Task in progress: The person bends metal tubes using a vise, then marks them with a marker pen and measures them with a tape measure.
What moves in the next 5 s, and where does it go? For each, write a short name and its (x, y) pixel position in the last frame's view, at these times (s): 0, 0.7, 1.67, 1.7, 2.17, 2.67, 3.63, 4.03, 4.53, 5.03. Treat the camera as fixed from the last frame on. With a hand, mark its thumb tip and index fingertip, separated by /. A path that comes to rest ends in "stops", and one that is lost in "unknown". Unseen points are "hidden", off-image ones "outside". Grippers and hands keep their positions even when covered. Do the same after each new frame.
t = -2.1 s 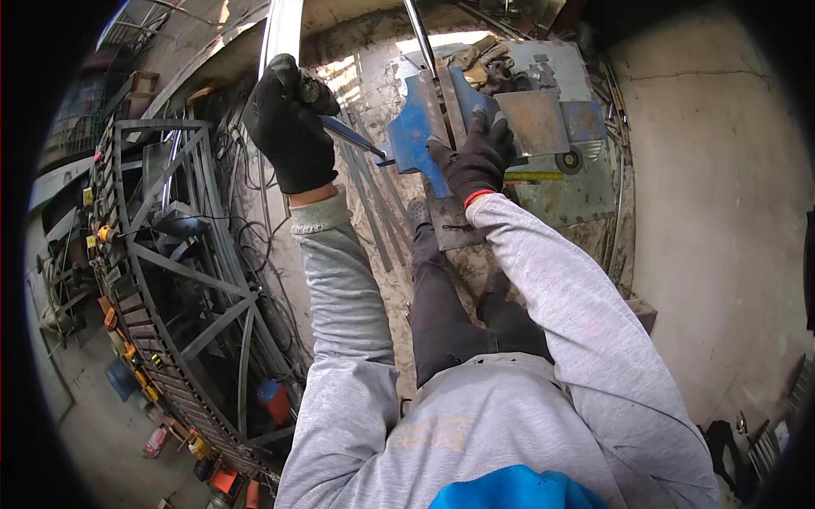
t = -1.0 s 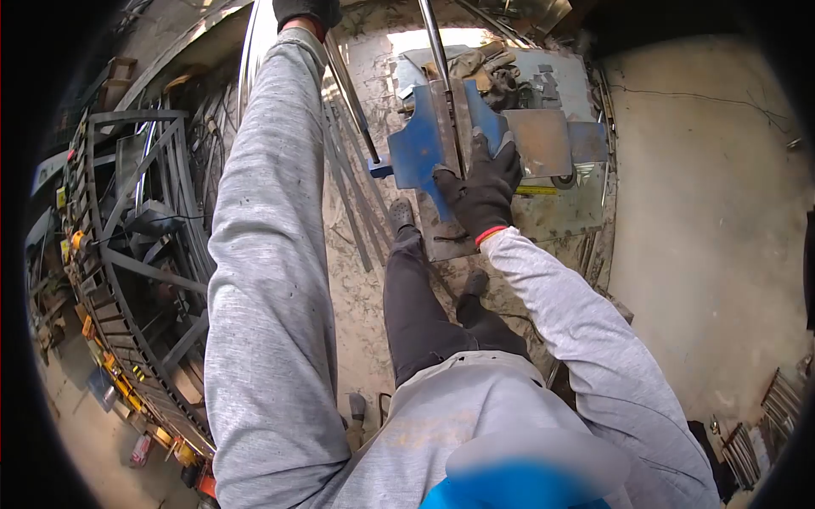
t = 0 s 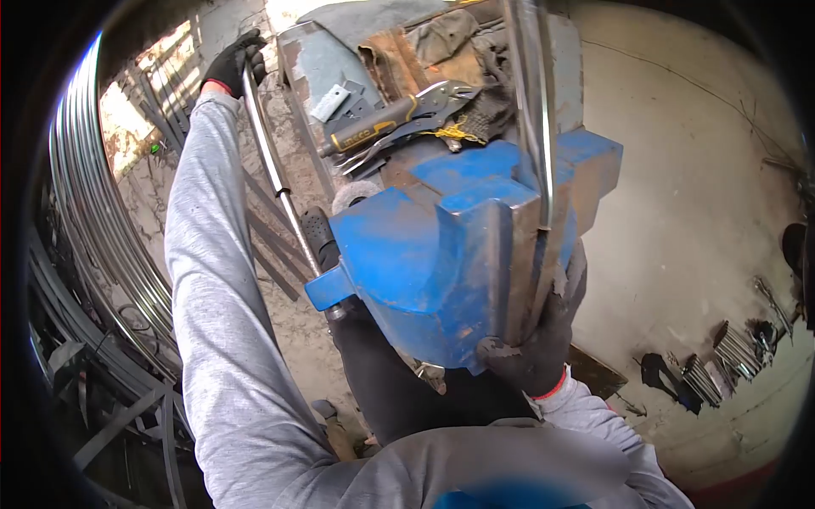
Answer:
long shiny steel tube: (531, 95) (531, 95) (531, 95) (531, 95) (531, 95) (531, 95) (531, 95) outside outside hidden
short steel pipe: (260, 127) (331, 249) (415, 414) (419, 411) hidden hidden hidden hidden hidden hidden
vise handle rod: (297, 229) (347, 274) (413, 419) (413, 419) (413, 419) (336, 306) (319, 281) stops
left hand: (250, 38)/(259, 34) (325, 241)/(322, 235) (428, 446)/(417, 447) (427, 447)/(415, 448) (439, 314)/(433, 302) (350, 267)/(326, 257) (250, 227)/(272, 208) (471, 26)/(449, 37) (437, 40)/(403, 38) (388, 5)/(365, 19)

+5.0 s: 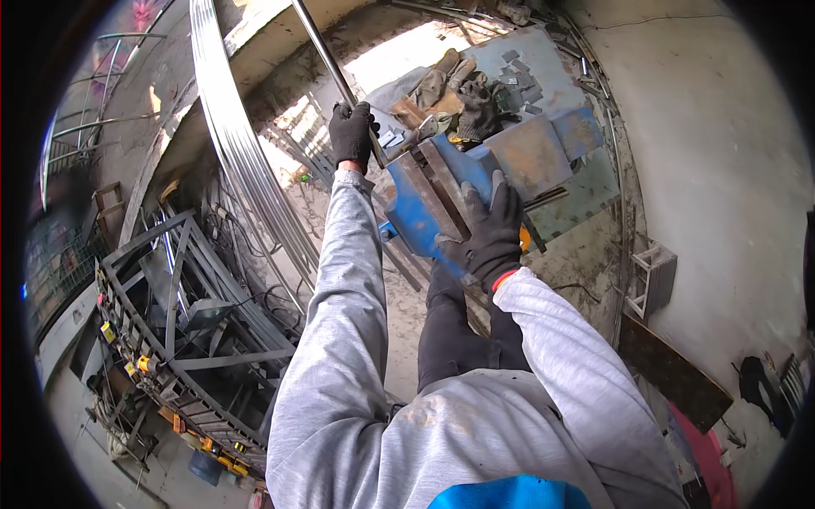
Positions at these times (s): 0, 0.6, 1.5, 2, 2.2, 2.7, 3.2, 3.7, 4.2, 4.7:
long shiny steel tube: (326, 57) (296, 73) (507, 161) (476, 162) (488, 179) hidden hidden hidden hidden outside
left hand: (366, 104)/(363, 110) (418, 260)/(422, 259) (557, 332)/(553, 319) (563, 235)/(565, 254) (580, 275)/(579, 291) (460, 401)/(513, 376) outside unknown
right hand: (445, 241)/(468, 184) (449, 245)/(474, 188) (584, 371)/(583, 370) (594, 431)/(593, 427) (603, 423)/(603, 418) (589, 414)/(591, 400) (544, 446)/(548, 425) (474, 480)/(475, 463) (512, 448)/(523, 422) (510, 280)/(526, 232)

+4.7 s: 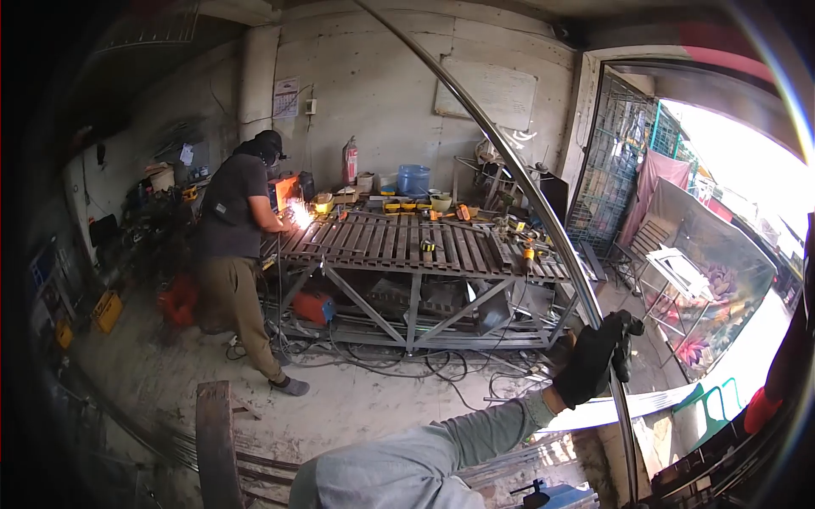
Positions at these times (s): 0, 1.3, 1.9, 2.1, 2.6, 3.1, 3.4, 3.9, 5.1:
long shiny steel tube: (541, 210) (624, 425) (660, 385) (691, 361) (651, 376) (625, 397) (619, 400) (589, 437) (579, 471)
small crumpled rag: hidden (630, 367) (616, 345) (611, 337) (600, 321) (578, 361) (578, 376) (573, 425) hidden
left hand: (620, 316)/(635, 328) (591, 398)/(632, 379) (568, 335)/(603, 343) (482, 301)/(528, 302) (589, 333)/(592, 345) (566, 369)/(582, 375) (567, 379)/(587, 379) (559, 444)/(568, 427) (365, 483)/(368, 470)
right hand: (629, 502)/(632, 508) (633, 417)/(638, 423) (663, 369)/(672, 365) (699, 356)/(708, 350) (689, 379)/(692, 380) (669, 400)/(665, 392) (668, 396)/(665, 386) (606, 428)/(602, 426) (516, 469)/(512, 474)

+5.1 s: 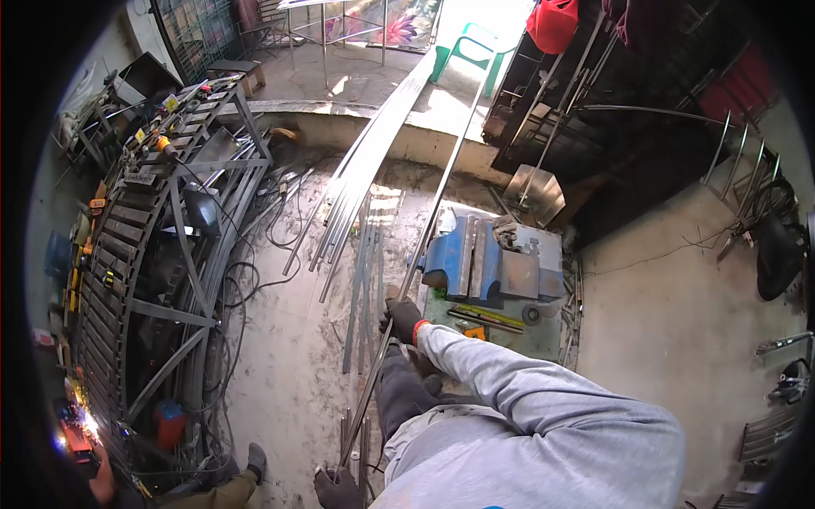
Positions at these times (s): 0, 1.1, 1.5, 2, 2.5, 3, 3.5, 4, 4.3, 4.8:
long shiny steel tube: (430, 229) (468, 161) (521, 172) (512, 198) (514, 221) (510, 208) (512, 187) (513, 192) (499, 188) (483, 178)
vise handle rod: (441, 272) (441, 272) (441, 272) (441, 272) (441, 272) (441, 272) (441, 272) (441, 272) (441, 272) (420, 265)
small crumpled rag: hidden hidden (487, 318) (482, 303) (471, 322) (470, 347) (481, 319) (458, 280) (447, 261) (432, 237)
left hand: (365, 470)/(349, 463) (436, 294)/(423, 293) (506, 290)/(502, 300) (492, 301)/(492, 310) (481, 330)/(480, 330) (480, 326)/(477, 339) (492, 328)/(485, 341) (489, 319)/(486, 333) (481, 276)/(479, 289) (455, 239)/(436, 237)
right hand: (385, 296)/(389, 302) (437, 247)/(430, 247) (509, 244)/(501, 243) (499, 256)/(488, 257) (498, 279)/(491, 284) (485, 299)/(480, 306) (488, 298)/(483, 305) (485, 286)/(481, 297) (480, 244)/(481, 252) (477, 196)/(477, 208)

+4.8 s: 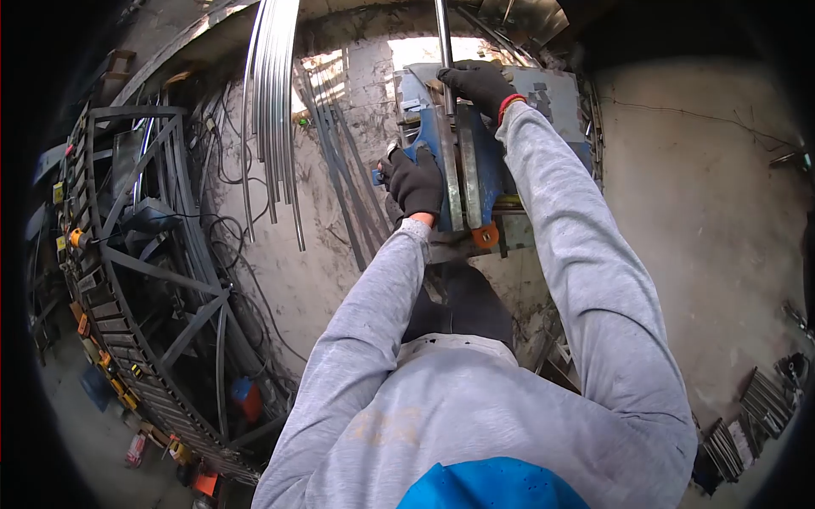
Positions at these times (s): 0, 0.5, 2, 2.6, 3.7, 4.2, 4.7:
long shiny steel tube: (444, 38) (448, 43) (447, 54) (445, 56) outside outside (444, 37)
vise handle rod: (380, 184) (373, 180) (384, 193) (376, 193) (380, 205) (383, 215) (377, 209)
small crumpled rag: (391, 153) (349, 174) (375, 156) (364, 185) hidden hidden hidden
left hand: (426, 148)/(398, 146) (353, 169)/(360, 164) (369, 143)/(385, 156) (374, 199)/(373, 187) (397, 240)/(381, 214) (405, 262)/(396, 245) (394, 238)/(389, 232)

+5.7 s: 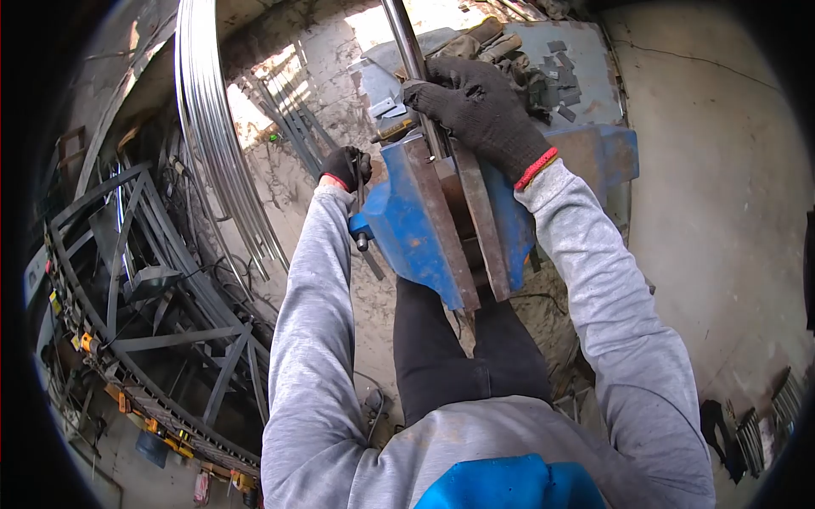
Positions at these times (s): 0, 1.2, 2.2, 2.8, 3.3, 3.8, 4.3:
long shiny steel tube: (405, 41) (408, 50) (406, 41) (403, 41) outside outside outside
vise handle rod: (360, 193) (359, 298) (360, 230) (338, 185) (332, 214) (333, 220) (348, 224)
small crumpled rag: hidden (376, 352) hidden (309, 97) hidden hidden hidden
left hand: (361, 150)/(362, 156) (354, 340)/(377, 362) (390, 205)/(391, 206) (297, 93)/(316, 104) (256, 125)/(293, 128) (257, 122)/(294, 130) (284, 121)/(316, 122)
right hand: (407, 88)/(422, 94) (406, 91)/(416, 85) (407, 89)/(418, 88) (404, 92)/(416, 97) (405, 92)/(408, 87) (404, 90)/(412, 64) (375, 11)/(379, 38)

